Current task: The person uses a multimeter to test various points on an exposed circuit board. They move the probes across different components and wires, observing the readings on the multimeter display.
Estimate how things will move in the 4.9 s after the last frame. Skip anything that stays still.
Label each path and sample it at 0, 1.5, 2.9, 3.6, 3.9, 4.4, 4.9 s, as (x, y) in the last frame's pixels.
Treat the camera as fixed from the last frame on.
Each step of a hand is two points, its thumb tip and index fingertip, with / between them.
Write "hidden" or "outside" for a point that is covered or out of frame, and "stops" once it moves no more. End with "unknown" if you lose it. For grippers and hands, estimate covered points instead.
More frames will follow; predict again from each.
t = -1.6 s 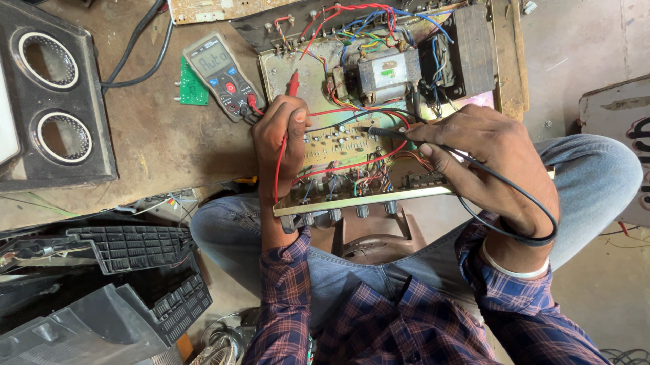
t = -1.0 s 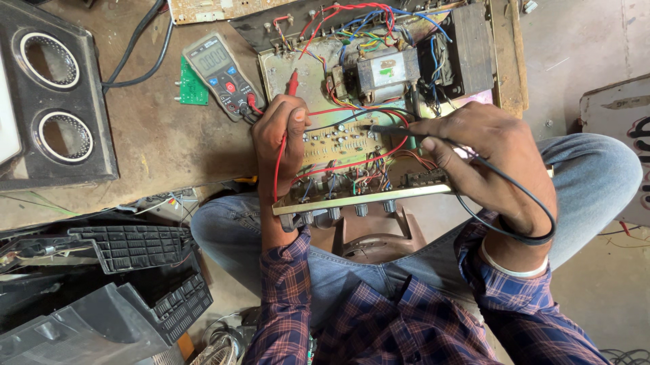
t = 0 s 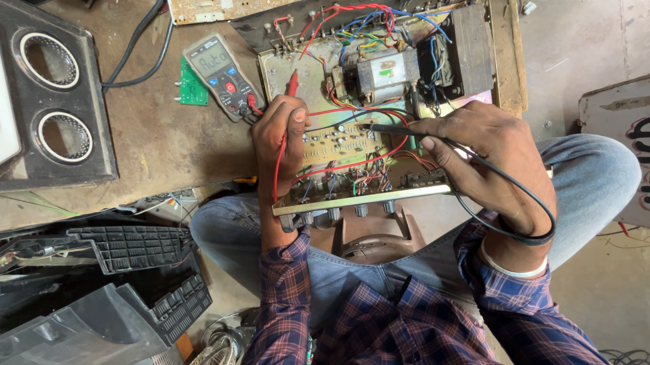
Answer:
black multimeter probe: (400, 130) (402, 128) (405, 126) (405, 125) (404, 125) (377, 152) (347, 153)
right hand: (427, 146)/(414, 126) (432, 140)/(422, 123) (437, 138)/(430, 116) (437, 137)/(429, 117) (435, 136)/(427, 116) (415, 166)/(412, 148) (359, 172)/(358, 159)

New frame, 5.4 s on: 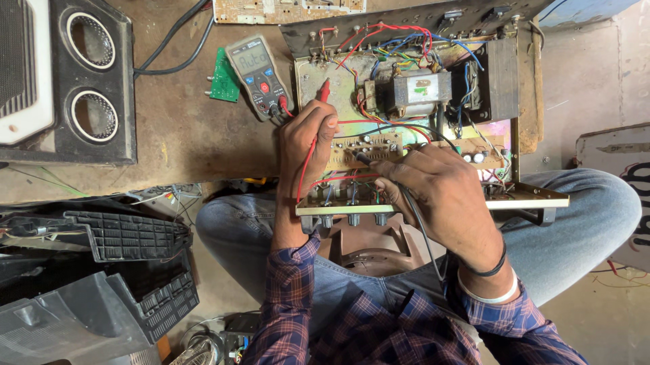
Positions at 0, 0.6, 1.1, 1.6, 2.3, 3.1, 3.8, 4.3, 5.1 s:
right hand: (378, 186)/(379, 169) (380, 192)/(377, 175) (383, 197)/(373, 175) (383, 197)/(375, 177) (383, 194)/(378, 176) (384, 189)/(383, 173) (383, 185)/(385, 172) (387, 175)/(391, 169) (384, 174)/(394, 167)

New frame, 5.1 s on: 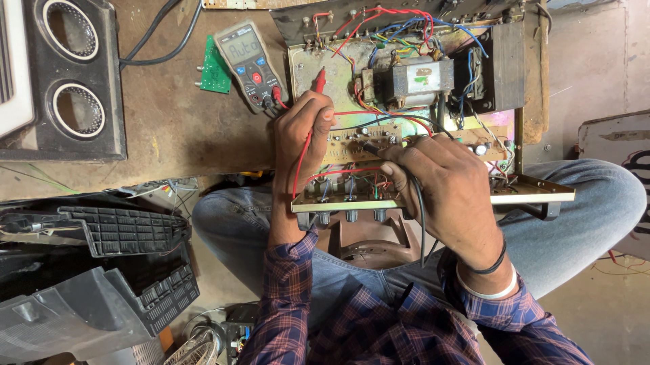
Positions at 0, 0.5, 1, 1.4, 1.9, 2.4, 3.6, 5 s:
black multimeter probe: (381, 153) (380, 153) (381, 152) (380, 154) (379, 154) (387, 153) (400, 139) (397, 142)
right hand: (383, 169)/(393, 161) (382, 171)/(389, 159) (387, 165)/(396, 160) (384, 170)/(392, 163) (380, 176)/(385, 165) (396, 158)/(406, 156) (408, 145)/(408, 135) (404, 147)/(407, 141)

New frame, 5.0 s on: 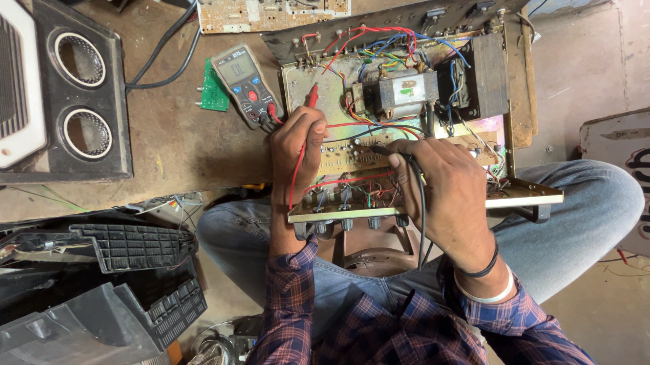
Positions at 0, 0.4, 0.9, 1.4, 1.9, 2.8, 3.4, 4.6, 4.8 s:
black multimeter probe: (386, 152) (388, 152) (389, 151) (387, 151) (392, 150) (398, 148) (394, 149) (422, 157) (419, 154)
right hand: (393, 156)/(396, 150) (392, 157)/(393, 150) (398, 153)/(399, 148) (394, 156)/(396, 151) (403, 151)/(404, 146) (407, 147)/(407, 145) (400, 152)/(401, 149) (422, 166)/(425, 157) (422, 166)/(425, 155)

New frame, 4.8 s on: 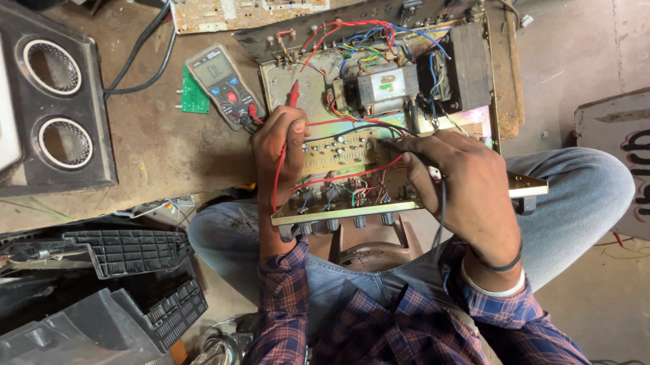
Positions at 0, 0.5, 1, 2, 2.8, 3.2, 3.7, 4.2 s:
black multimeter probe: (402, 150) (396, 157) (386, 161) (380, 154) (376, 153) (376, 151) (381, 155) (386, 159)
red multimeter probe: (292, 99) (293, 100) (293, 99) (279, 97) (293, 100) stops
left hand: (298, 117)/(304, 124) (297, 117)/(305, 123) (298, 117)/(305, 125) (272, 113)/(280, 125) (290, 117)/(293, 128) (283, 117)/(286, 128) (291, 122)/(297, 129) (298, 117)/(304, 125)
right hand: (405, 162)/(408, 151) (400, 167)/(405, 159) (400, 185)/(391, 162) (383, 183)/(389, 171) (380, 185)/(385, 175) (378, 188)/(378, 169) (397, 185)/(387, 169) (403, 181)/(386, 154)

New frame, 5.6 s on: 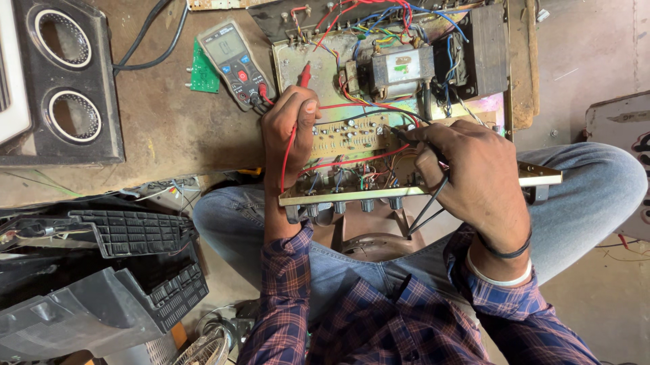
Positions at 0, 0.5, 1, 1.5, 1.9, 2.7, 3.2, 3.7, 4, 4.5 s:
black multimeter probe: (410, 140) (407, 138) (421, 135) (638, 24) (576, 19) (538, 25) stops
right hand: (422, 153)/(414, 136) (419, 155)/(415, 134) (412, 145)/(422, 129) outside/(649, 48) (621, 23)/(598, 13) (576, 35)/(560, 28) (577, 36)/(562, 30) (577, 36)/(562, 30) (577, 35)/(562, 29) (584, 35)/(565, 29)

